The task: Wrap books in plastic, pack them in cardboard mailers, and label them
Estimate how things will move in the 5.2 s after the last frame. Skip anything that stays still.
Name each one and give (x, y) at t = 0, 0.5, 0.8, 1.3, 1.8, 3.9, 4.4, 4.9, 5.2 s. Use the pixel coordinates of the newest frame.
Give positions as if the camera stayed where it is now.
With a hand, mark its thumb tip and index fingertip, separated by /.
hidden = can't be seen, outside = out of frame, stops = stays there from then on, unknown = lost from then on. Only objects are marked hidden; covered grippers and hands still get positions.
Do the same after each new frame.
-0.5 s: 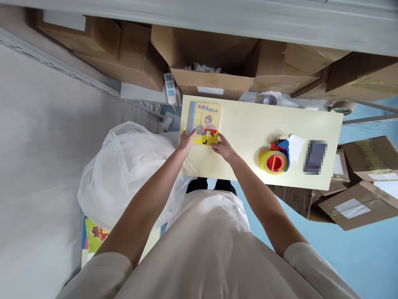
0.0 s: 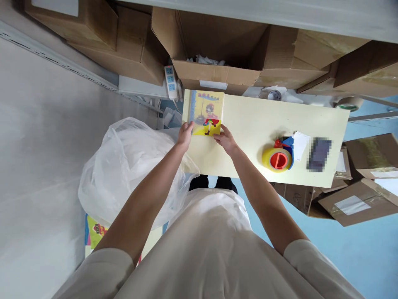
right hand: (213, 135)/(219, 124) (218, 141)/(224, 133) (235, 168)/(236, 162) (228, 178)/(225, 172) (181, 225)/(181, 217) outside outside (173, 295)/(171, 271) (240, 261)/(238, 246)

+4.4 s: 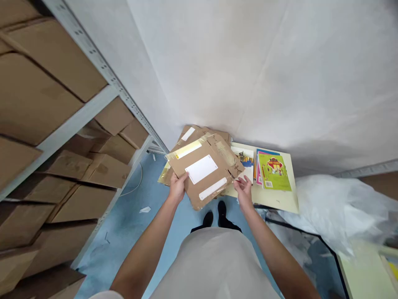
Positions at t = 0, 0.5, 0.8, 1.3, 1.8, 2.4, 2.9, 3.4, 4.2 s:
small cardboard box with white labels: (204, 170) (322, 245) outside hidden outside outside outside outside outside
left hand: (189, 173)/(184, 168) (273, 219)/(272, 208) (345, 252)/(339, 236) unknown
right hand: (235, 183)/(244, 175) (350, 267)/(347, 257) outside outside outside outside outside outside outside

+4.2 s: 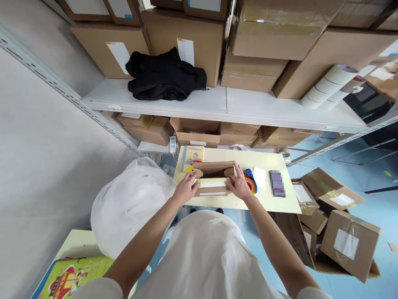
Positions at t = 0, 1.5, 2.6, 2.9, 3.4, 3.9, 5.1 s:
small cardboard box with white labels: (213, 179) (219, 180) (220, 189) (219, 191) (218, 184) (219, 184) (217, 189)
blue and orange tape dispenser with yellow tape: (249, 181) (249, 181) (249, 181) (249, 181) (249, 181) (247, 184) (230, 177)
left hand: (198, 183)/(198, 173) (207, 181)/(204, 166) (205, 194)/(202, 176) (204, 196)/(202, 180) (210, 194)/(214, 182) (212, 195)/(212, 182) (213, 180)/(214, 176)
right hand: (227, 182)/(226, 176) (229, 191)/(235, 169) (232, 205)/(236, 182) (234, 208)/(235, 187) (237, 192)/(242, 177) (251, 189)/(254, 184) (235, 186)/(229, 169)

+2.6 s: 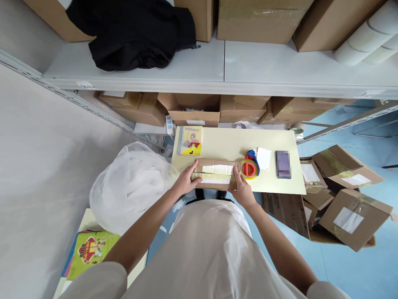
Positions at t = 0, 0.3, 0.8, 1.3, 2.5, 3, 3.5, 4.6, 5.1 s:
blue and orange tape dispenser with yellow tape: (249, 166) (249, 166) (249, 166) (248, 166) (224, 163) (225, 170) (225, 169) (225, 168) (230, 167)
left hand: (200, 180)/(197, 161) (200, 181)/(198, 165) (207, 179)/(211, 166) (208, 180)/(209, 166) (208, 166)/(210, 161) (206, 158)/(207, 158) (200, 161)/(196, 156) (200, 166)/(197, 158) (210, 178)/(212, 154)
right hand: (230, 190)/(235, 167) (232, 192)/(234, 171) (235, 176)/(242, 160) (252, 171)/(256, 166) (232, 173)/(226, 154) (237, 179)/(228, 159) (235, 178)/(228, 158) (235, 176)/(227, 157) (242, 176)/(230, 156)

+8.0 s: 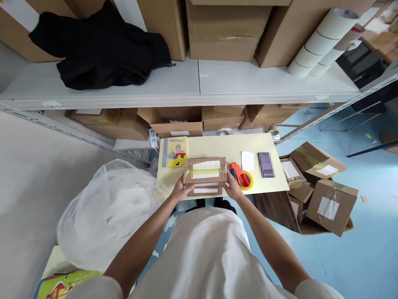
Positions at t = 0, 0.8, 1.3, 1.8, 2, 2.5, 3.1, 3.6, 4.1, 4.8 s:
yellow picture book in plastic sleeve: (175, 152) (175, 152) (175, 152) (175, 152) (175, 152) (175, 152) (176, 151) (179, 150) (154, 116) (210, 160)
left hand: (194, 184)/(190, 172) (190, 194)/(187, 177) (199, 178)/(191, 170) (187, 179)/(190, 171) (196, 180)/(190, 173) (196, 188)/(186, 168) (169, 158)/(165, 159) (175, 159)/(172, 156) (136, 141)/(133, 128) (191, 163)/(199, 156)
right hand: (223, 183)/(226, 168) (224, 192)/(229, 175) (221, 178)/(227, 166) (228, 181)/(220, 180) (221, 185)/(224, 180) (220, 191)/(232, 168) (220, 184)/(232, 164) unknown

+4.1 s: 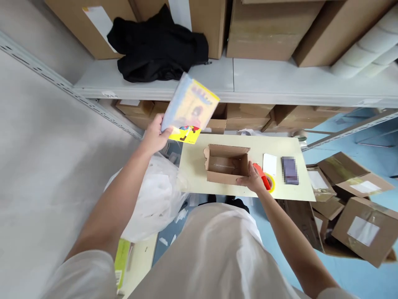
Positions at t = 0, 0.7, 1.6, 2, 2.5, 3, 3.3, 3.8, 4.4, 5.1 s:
yellow picture book in plastic sleeve: (190, 110) (236, 158) (228, 164) (230, 161) (231, 160) (230, 158) (229, 158) (225, 156) (225, 156) hidden
left hand: (174, 130)/(172, 119) (218, 157)/(225, 151) (216, 167)/(218, 162) (218, 159)/(224, 152) (224, 165)/(225, 150) (225, 165)/(223, 151) (224, 159)/(223, 152) (211, 177)/(206, 151) (209, 160)/(210, 153) (208, 161)/(209, 150)
right hand: (239, 180)/(251, 162) (240, 179)/(250, 164) (238, 176)/(249, 160) (237, 175)/(248, 160) (237, 176)/(249, 160) (236, 175)/(248, 159) (236, 174)/(248, 159) (249, 166)/(252, 155) (244, 165)/(243, 157) (239, 162)/(235, 157)

